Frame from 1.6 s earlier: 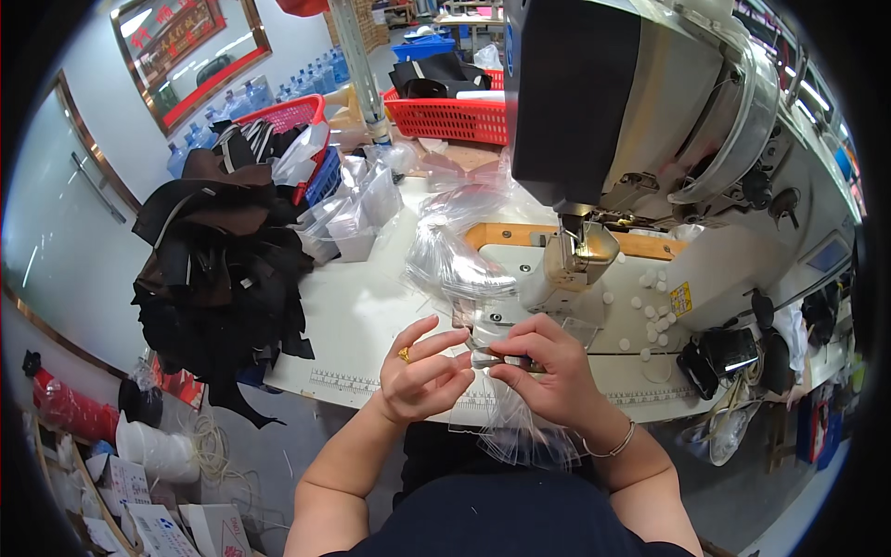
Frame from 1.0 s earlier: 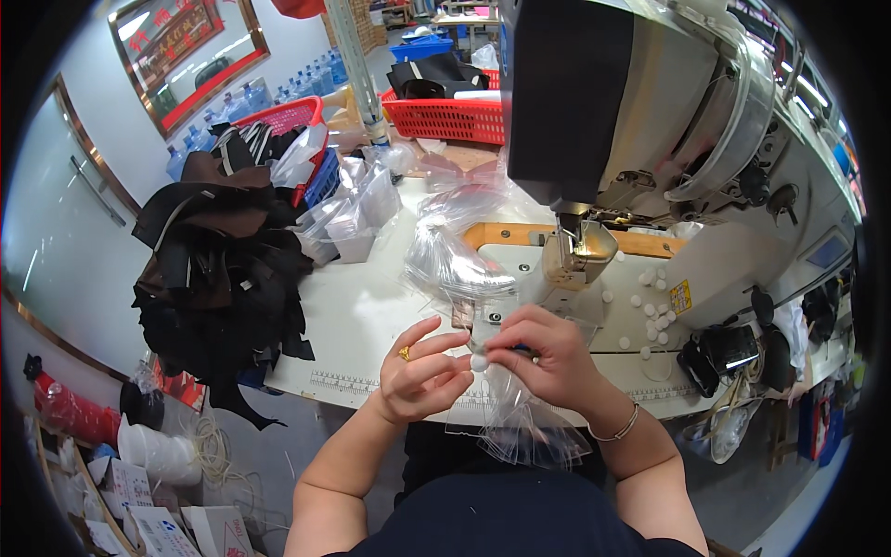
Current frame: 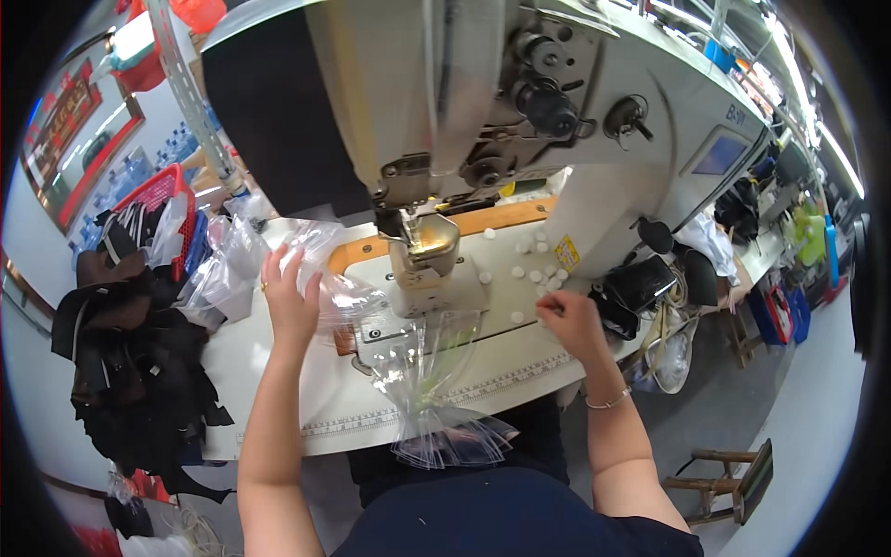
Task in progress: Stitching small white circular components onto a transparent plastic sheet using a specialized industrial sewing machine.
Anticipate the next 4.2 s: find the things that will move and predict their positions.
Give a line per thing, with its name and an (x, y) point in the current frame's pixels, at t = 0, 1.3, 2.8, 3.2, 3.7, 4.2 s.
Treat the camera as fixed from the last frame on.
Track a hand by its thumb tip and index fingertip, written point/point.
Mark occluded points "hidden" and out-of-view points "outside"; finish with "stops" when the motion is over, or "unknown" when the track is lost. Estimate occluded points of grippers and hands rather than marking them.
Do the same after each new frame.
small thread snips: (550, 308) (534, 273) (580, 300) (494, 315) (517, 304) (507, 305)
left hand: (315, 278)/(303, 252) (520, 362)/(519, 336) (506, 300)/(515, 290) (460, 335)/(458, 309) (480, 334)/(466, 318) (467, 333)/(451, 325)
right hand: (541, 312)/(545, 306) (525, 281)/(533, 280) (566, 291)/(569, 287) (485, 314)/(484, 305) (491, 306)/(487, 300) (476, 309)/(476, 300)

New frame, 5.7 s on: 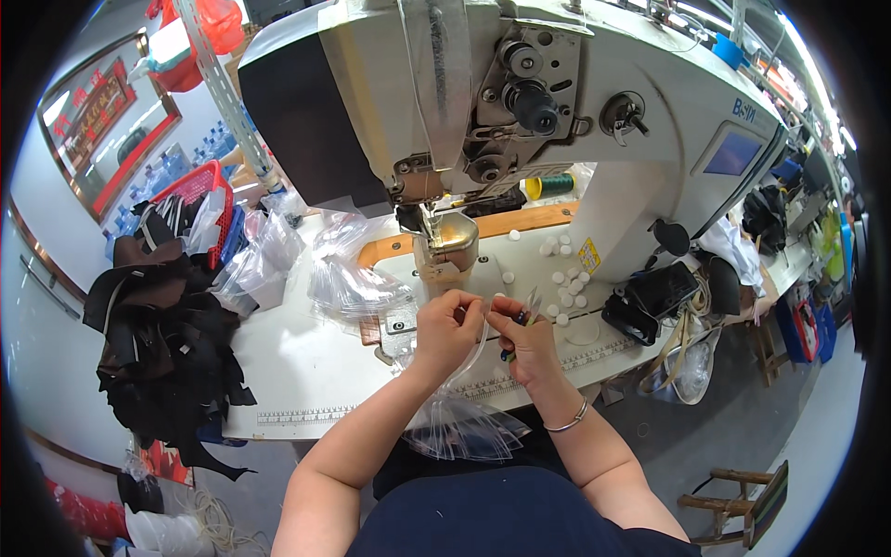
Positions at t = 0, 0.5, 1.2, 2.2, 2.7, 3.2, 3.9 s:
small thread snips: (526, 317) (517, 362) (503, 328) (473, 359) (473, 364) (470, 365) hidden
clear plastic strip: hidden hidden (448, 357) (437, 367) (436, 372) stops
left hand: (481, 308)/(478, 307) (413, 377)/(408, 369) (373, 378)/(384, 362) (427, 380)/(432, 371) (419, 385)/(427, 373) (422, 386)/(424, 377) (423, 385)/(421, 378)
right hand: (492, 316)/(498, 303) (475, 368)/(492, 330) (470, 336)/(463, 331) (449, 375)/(446, 367) (449, 383)/(447, 374) (449, 385)/(444, 377) unknown

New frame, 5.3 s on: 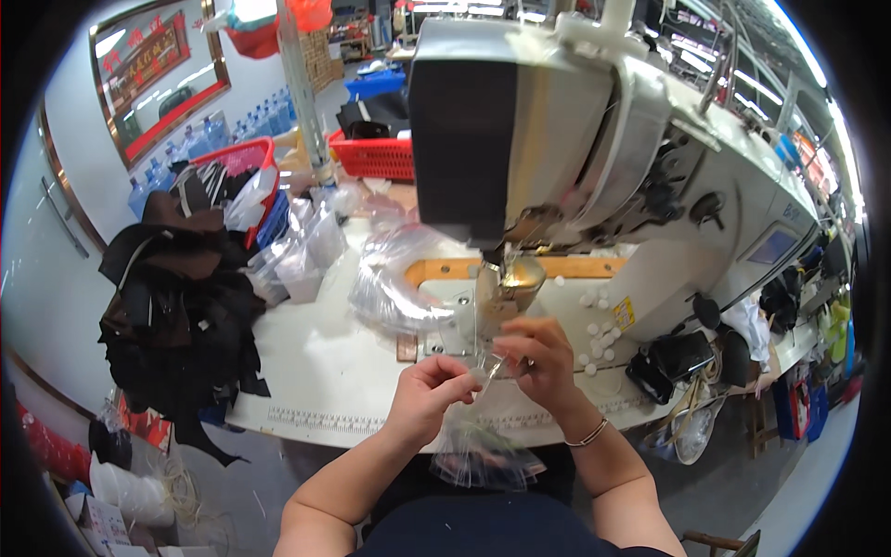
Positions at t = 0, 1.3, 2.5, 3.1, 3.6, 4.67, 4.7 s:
small thread snips: (526, 362) (563, 286) (585, 300) (563, 323) (542, 343) (566, 323) (563, 327)
clear plastic strip: (486, 373) (496, 295) stops
left hand: (467, 377)/(466, 375) (482, 281)/(483, 278) (491, 281)/(487, 284) (474, 281)/(461, 283) (490, 283)/(496, 261) (483, 280)/(486, 282) (485, 279)/(487, 281)
right hand: (503, 355)/(505, 334) (561, 277)/(559, 266) (559, 305)/(563, 311) (588, 216)/(568, 211) (531, 319)/(531, 300) (545, 298)/(546, 286) (538, 307)/(544, 297)

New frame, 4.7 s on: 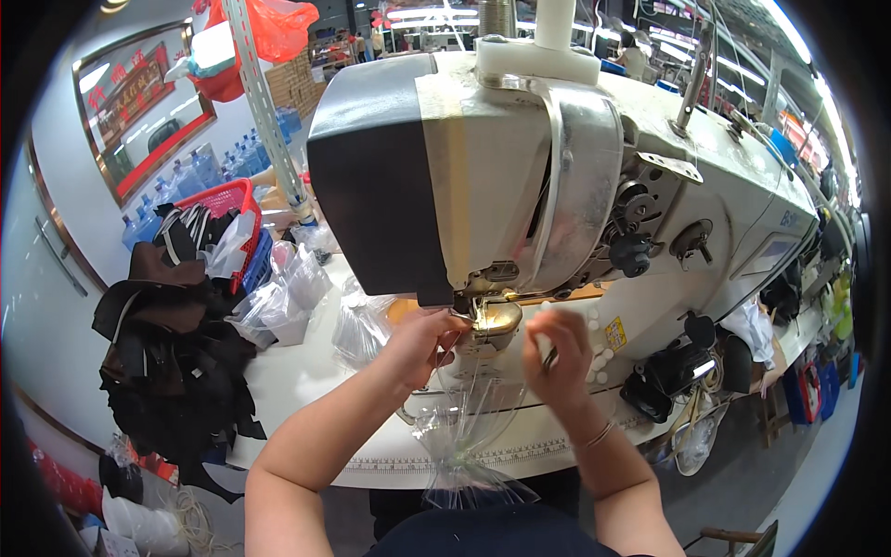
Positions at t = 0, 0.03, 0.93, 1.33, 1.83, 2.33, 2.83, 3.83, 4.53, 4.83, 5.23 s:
small thread snips: (548, 359) (545, 364) (537, 364) (549, 357) (560, 335) (553, 307) (534, 349) hidden (591, 310) (535, 376) (393, 403)
clear plastic strip: (480, 337) (481, 337) (478, 339) (484, 335) (479, 334) (481, 333) (482, 329) (483, 339) (474, 327) (401, 342) (386, 401)
small white disc: hidden hidden hidden hidden hidden hidden hidden hidden hidden (395, 344) (387, 411)
left hand: (461, 319)/(465, 321) (463, 318)/(465, 320) (438, 315)/(424, 309) (449, 331)/(465, 329) (453, 333)/(461, 325) (452, 324)/(452, 303) (462, 319)/(469, 314) (466, 329)/(460, 330) (453, 313)/(455, 306) (380, 345)/(383, 339) (372, 411)/(373, 399)
right hand: (527, 334)/(526, 323) (519, 345)/(524, 335) (517, 354)/(519, 370) (531, 344)/(534, 358) (546, 306)/(549, 324) (543, 271)/(544, 275) (543, 329)/(522, 313) (523, 344)/(531, 352) (577, 312)/(585, 293) (528, 381)/(530, 349) (408, 418)/(405, 393)

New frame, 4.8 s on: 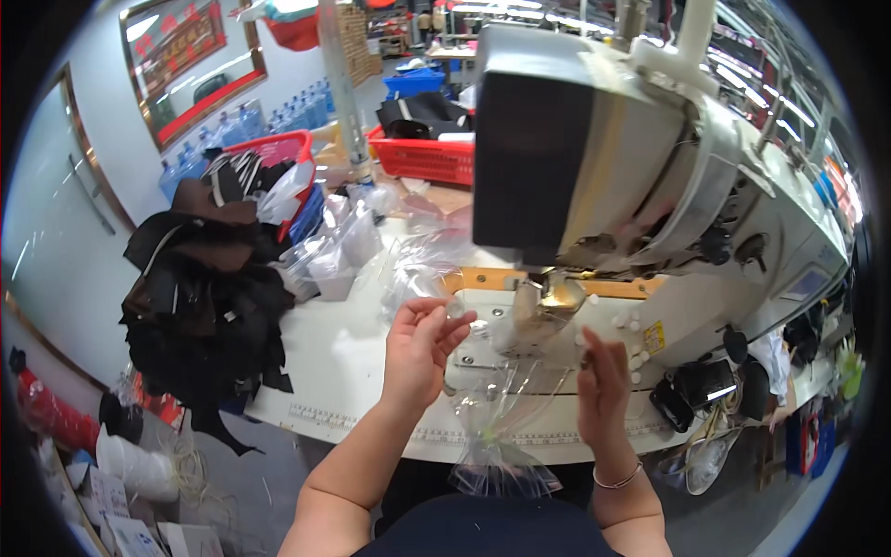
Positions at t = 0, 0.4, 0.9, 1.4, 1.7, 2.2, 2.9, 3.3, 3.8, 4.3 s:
small thread snips: (586, 359) (447, 368) (461, 373) (485, 409) (649, 405) (465, 400) (516, 478) (473, 421) (487, 402) (453, 404)
clear plastic strip: (458, 309) (436, 366) (450, 368) (455, 384) (451, 384) (452, 403) (452, 386) (444, 401) stops
small white disc: (454, 309) (436, 377) (447, 383) (460, 386) (447, 385) (450, 409) (440, 390) (440, 398) (441, 408) (441, 412)
left hand: (438, 309)/(441, 303) (422, 374)/(424, 363) (430, 382)/(434, 368) (459, 400)/(449, 374) (435, 395)/(448, 397) (443, 415)/(454, 423) (435, 389)/(437, 371) (436, 415)/(438, 387) stops
right hand: (578, 364)/(585, 332) (459, 385)/(463, 358) (474, 388)/(477, 368) (479, 398)/(471, 376) (668, 432)/(659, 351) (478, 415)/(480, 396) (483, 466)/(495, 442) (454, 422)/(456, 391) (461, 405)/(458, 386) (461, 417)/(466, 397)

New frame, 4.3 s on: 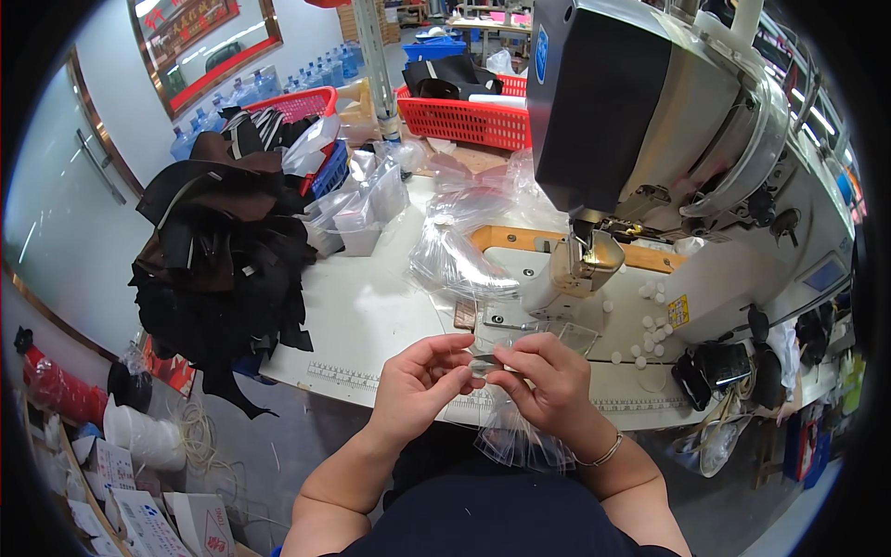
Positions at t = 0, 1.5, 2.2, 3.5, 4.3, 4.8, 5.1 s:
small thread snips: (490, 361) (649, 358) (628, 347) (645, 371) (645, 359) (641, 369) (682, 357)
small white disc: (615, 356) (615, 356) (615, 356) (619, 353) (630, 351) (634, 358) hidden
left hand: (465, 373)/(469, 339) (516, 303)/(528, 292) (592, 389)/(598, 381) (611, 350)/(608, 356) (621, 356)/(626, 351) (629, 357)/(629, 350) (625, 324)/(627, 315)
right hand: (497, 375)/(504, 353) (638, 357)/(644, 353) (626, 354)/(633, 348) (623, 364)/(631, 354) (628, 358)/(637, 352) (632, 362)/(641, 360) (661, 349)/(671, 351)

